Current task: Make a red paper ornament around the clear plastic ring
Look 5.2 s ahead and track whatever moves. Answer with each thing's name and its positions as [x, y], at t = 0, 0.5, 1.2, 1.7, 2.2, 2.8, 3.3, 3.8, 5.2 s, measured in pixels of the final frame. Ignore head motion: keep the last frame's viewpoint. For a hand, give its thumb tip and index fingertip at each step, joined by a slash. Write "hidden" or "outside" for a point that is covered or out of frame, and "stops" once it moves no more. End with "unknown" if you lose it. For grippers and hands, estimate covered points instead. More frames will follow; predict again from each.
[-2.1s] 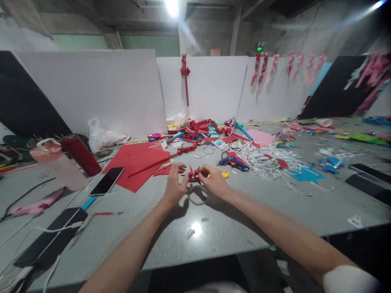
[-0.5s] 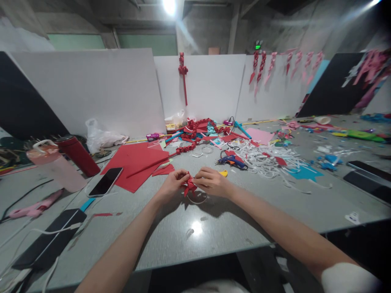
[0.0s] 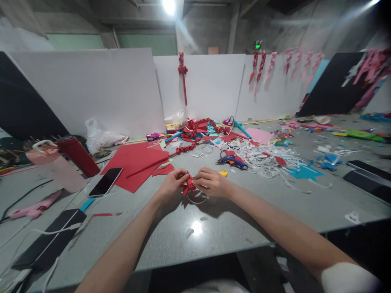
small red folded paper ornament: [189, 185] [189, 182] [190, 178] [192, 174] [191, 172] [191, 173] [191, 173] [192, 174] [190, 176]
right hand: [196, 185]/[192, 188] [196, 181]/[193, 182] [199, 181]/[193, 179] [194, 180]/[190, 174] [196, 171]/[196, 171] [193, 173]/[193, 173] [193, 173]/[193, 174] [193, 172]/[194, 176] [196, 170]/[196, 170]

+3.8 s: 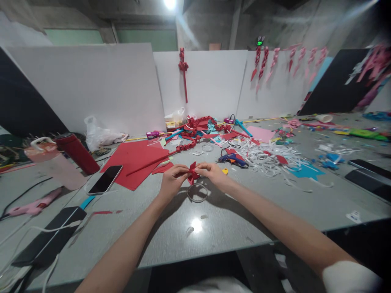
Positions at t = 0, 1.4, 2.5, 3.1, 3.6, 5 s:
right hand: [194, 170]/[194, 174] [197, 169]/[196, 169] [198, 174]/[192, 172] [197, 174]/[192, 171] [196, 179]/[190, 171] [196, 177]/[190, 172]

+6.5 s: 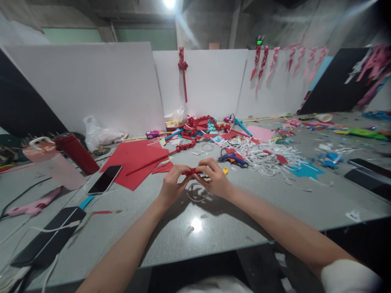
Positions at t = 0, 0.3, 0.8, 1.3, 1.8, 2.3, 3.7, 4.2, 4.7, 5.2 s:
small red folded paper ornament: [192, 173] [192, 172] [192, 173] [192, 173] [192, 173] [193, 174] [198, 185] stops
left hand: [192, 175]/[192, 173] [192, 175]/[192, 173] [192, 175]/[192, 173] [192, 175]/[191, 173] [192, 175]/[191, 173] [194, 176]/[193, 173] [199, 183]/[196, 180] [198, 183]/[194, 181] [197, 181]/[194, 182] [196, 177]/[193, 178]
right hand: [196, 175]/[194, 172] [195, 175]/[193, 170] [195, 175]/[194, 171] [196, 175]/[192, 169] [196, 175]/[193, 172] [196, 177]/[194, 174] [196, 179]/[198, 180] [194, 181]/[197, 182] [195, 179]/[195, 181] [194, 177]/[195, 177]

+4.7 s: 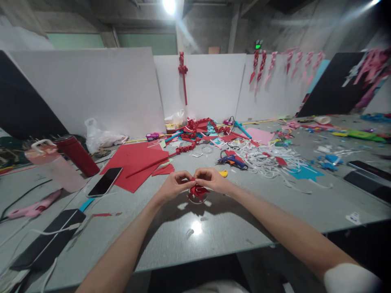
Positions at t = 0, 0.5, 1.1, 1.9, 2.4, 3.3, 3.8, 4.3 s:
small red folded paper ornament: [197, 189] [196, 186] [196, 185] [197, 186] [195, 183] [193, 178] stops
left hand: [197, 184]/[194, 184] [196, 179]/[193, 180] [195, 177]/[192, 178] [195, 178]/[192, 179] [194, 177]/[192, 179] [196, 178]/[193, 176] [196, 179]/[194, 177] [193, 177]/[191, 176]

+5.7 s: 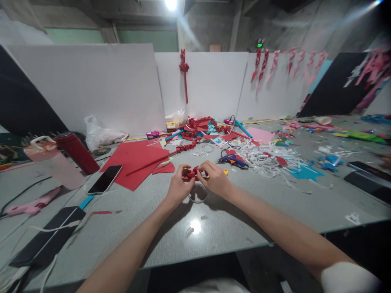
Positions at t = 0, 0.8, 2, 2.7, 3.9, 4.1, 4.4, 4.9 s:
left hand: [195, 178]/[192, 169] [195, 177]/[190, 168] [192, 178]/[188, 168] [193, 173]/[187, 166] [188, 170]/[188, 171] [186, 169]/[185, 169] [187, 171]/[186, 170] [187, 172]/[187, 176]
right hand: [198, 172]/[198, 174] [198, 173]/[197, 175] [195, 178]/[194, 180] [199, 170]/[194, 163] [206, 162]/[203, 162] [197, 173]/[198, 171] [196, 173]/[196, 172] [202, 167]/[202, 167]

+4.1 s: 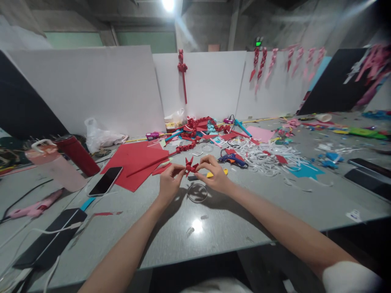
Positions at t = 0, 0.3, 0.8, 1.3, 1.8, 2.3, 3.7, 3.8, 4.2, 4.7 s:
small red folded paper ornament: [190, 168] [191, 168] [193, 170] [195, 173] stops
left hand: [186, 170]/[185, 169] [187, 171]/[186, 171] [187, 172]/[187, 176] [187, 178]/[191, 179] [193, 181]/[196, 172] [194, 178]/[195, 172] [194, 179]/[197, 172] [193, 179]/[196, 173] [192, 176]/[195, 176] [191, 175]/[194, 175]
right hand: [197, 173]/[197, 172] [196, 173]/[196, 172] [202, 167]/[202, 167] [198, 167]/[197, 167] [194, 180]/[190, 175] [194, 179]/[194, 173] [194, 175]/[194, 173] stops

